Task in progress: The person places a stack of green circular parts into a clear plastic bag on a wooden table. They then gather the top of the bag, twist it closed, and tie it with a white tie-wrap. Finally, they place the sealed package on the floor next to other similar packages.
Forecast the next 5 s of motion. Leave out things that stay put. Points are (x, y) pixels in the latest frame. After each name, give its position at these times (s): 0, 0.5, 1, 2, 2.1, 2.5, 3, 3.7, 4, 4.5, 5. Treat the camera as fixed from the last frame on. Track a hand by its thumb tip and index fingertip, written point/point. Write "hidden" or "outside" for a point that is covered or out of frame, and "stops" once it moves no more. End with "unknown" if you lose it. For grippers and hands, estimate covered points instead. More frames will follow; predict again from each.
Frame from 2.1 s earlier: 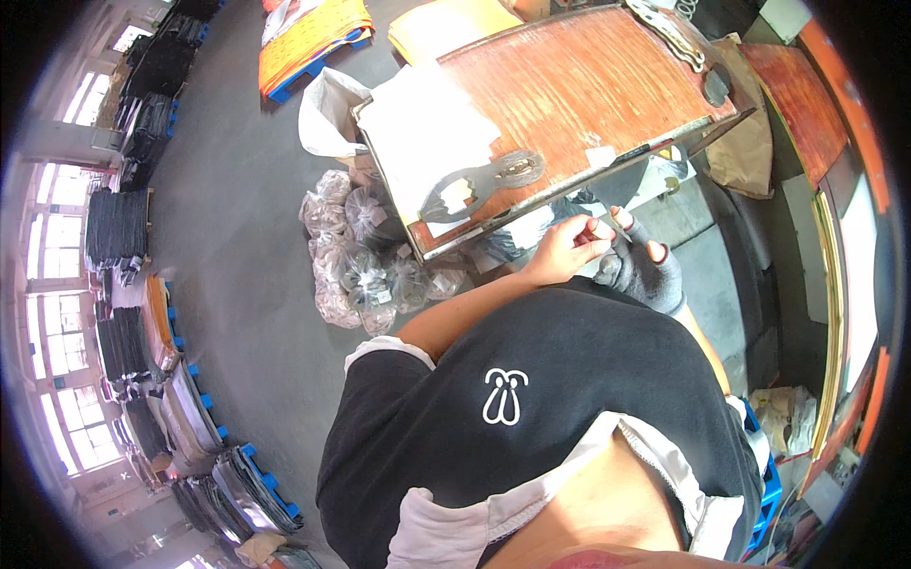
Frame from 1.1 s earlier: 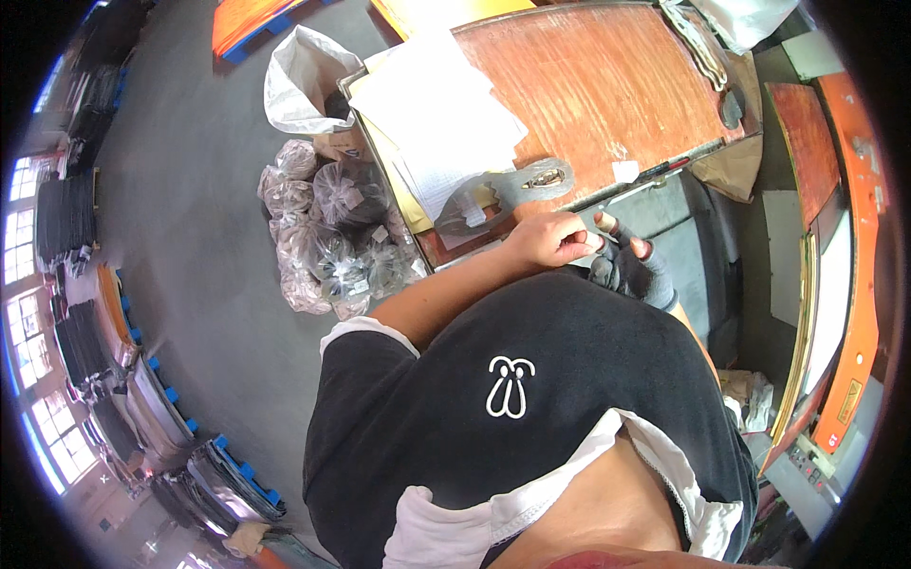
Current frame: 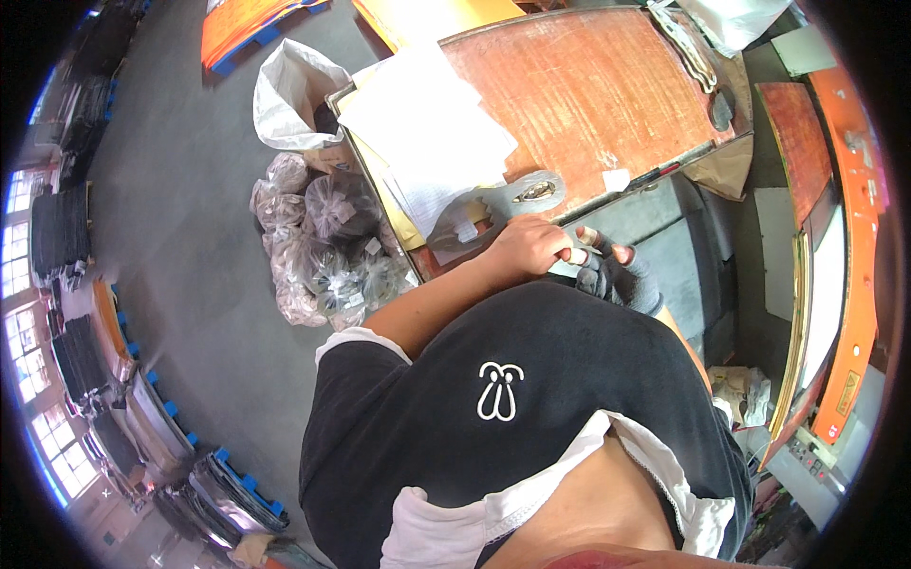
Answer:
left hand: (568, 254)/(559, 250) (569, 267)/(563, 252) (570, 270)/(559, 260) (573, 277)/(565, 267) (572, 273)/(564, 266) (569, 278)/(564, 264) (570, 273)/(560, 264) (568, 275)/(561, 264) (569, 272)/(559, 264) (565, 269)/(554, 264) (561, 270)/(553, 266)
right hand: (621, 246)/(579, 233) (624, 254)/(584, 238) (625, 261)/(584, 244) (620, 262)/(584, 251) (618, 262)/(583, 250) (617, 264)/(580, 252) (618, 262)/(581, 249) (616, 261)/(576, 249) (615, 259)/(578, 248) (611, 260)/(573, 250) (608, 263)/(575, 251)

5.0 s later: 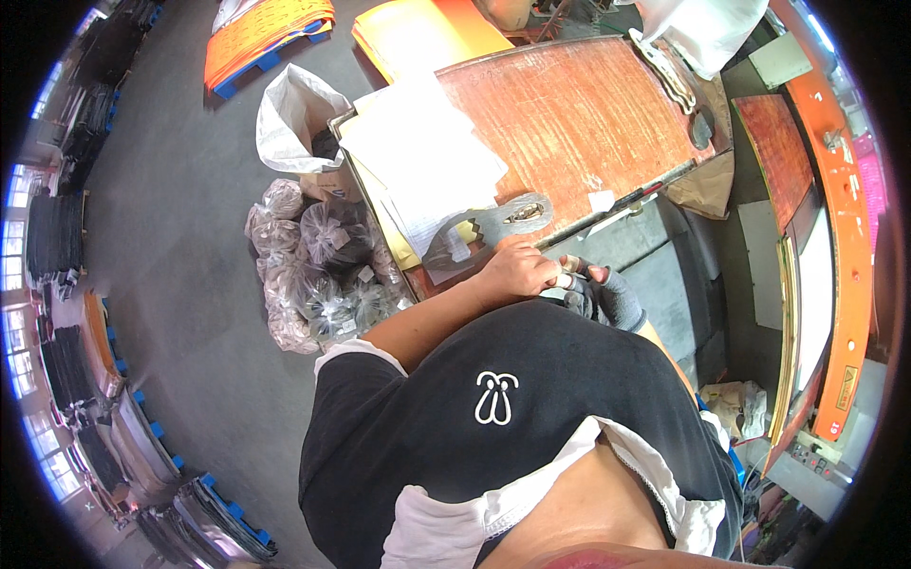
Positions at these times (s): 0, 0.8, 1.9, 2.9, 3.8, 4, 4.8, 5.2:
left hand: (552, 282)/(544, 279) (551, 278)/(546, 273) (551, 288)/(543, 280) (516, 280)/(510, 274) (469, 305)/(465, 303) (468, 308)/(463, 306) (548, 295)/(543, 290) (557, 276)/(549, 274)
right hand: (596, 270)/(564, 263) (594, 265)/(562, 261) (604, 272)/(574, 267) (637, 446)/(633, 452) (566, 349)/(564, 344) (575, 356)/(572, 356) (594, 370)/(589, 370) (613, 346)/(609, 348)

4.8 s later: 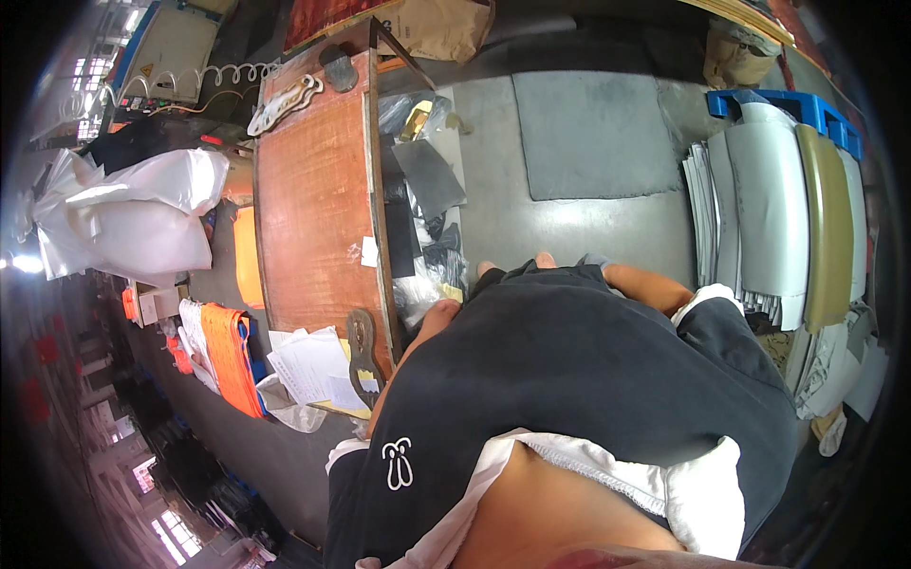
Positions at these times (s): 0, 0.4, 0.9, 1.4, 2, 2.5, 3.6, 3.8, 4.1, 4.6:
stack of dark grey-green insole-shaped pieces: hidden hidden outside outside outside outside (322, 104) (304, 155) (297, 169) (313, 167)
left hand: (458, 309)/(457, 306) (452, 285)/(453, 286) (423, 150)/(425, 152) (474, 94)/(477, 94) (539, 4)/outside (546, 7)/outside (406, 212)/(385, 213) (403, 241)/(383, 249) (398, 245)/(381, 253) (407, 267)/(392, 268)
right hand: (571, 277)/(573, 277) (563, 235)/(567, 237) (530, 142)/(533, 145) (593, 67)/(595, 75) outside outside (347, 93)/(331, 88) (327, 146)/(313, 140) (317, 168)/(303, 153) (388, 142)/(382, 140)

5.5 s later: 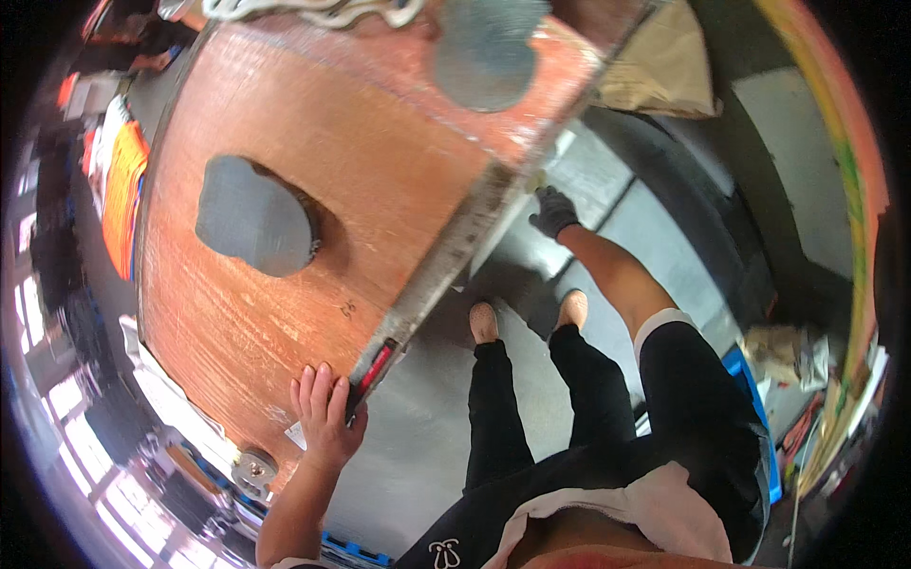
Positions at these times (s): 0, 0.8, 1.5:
left hand: (357, 404)/(343, 380) (370, 417)/(367, 392) (370, 400)/(365, 378)
right hand: (532, 217)/(539, 193) (517, 147)/(521, 130) (520, 148)/(524, 133)

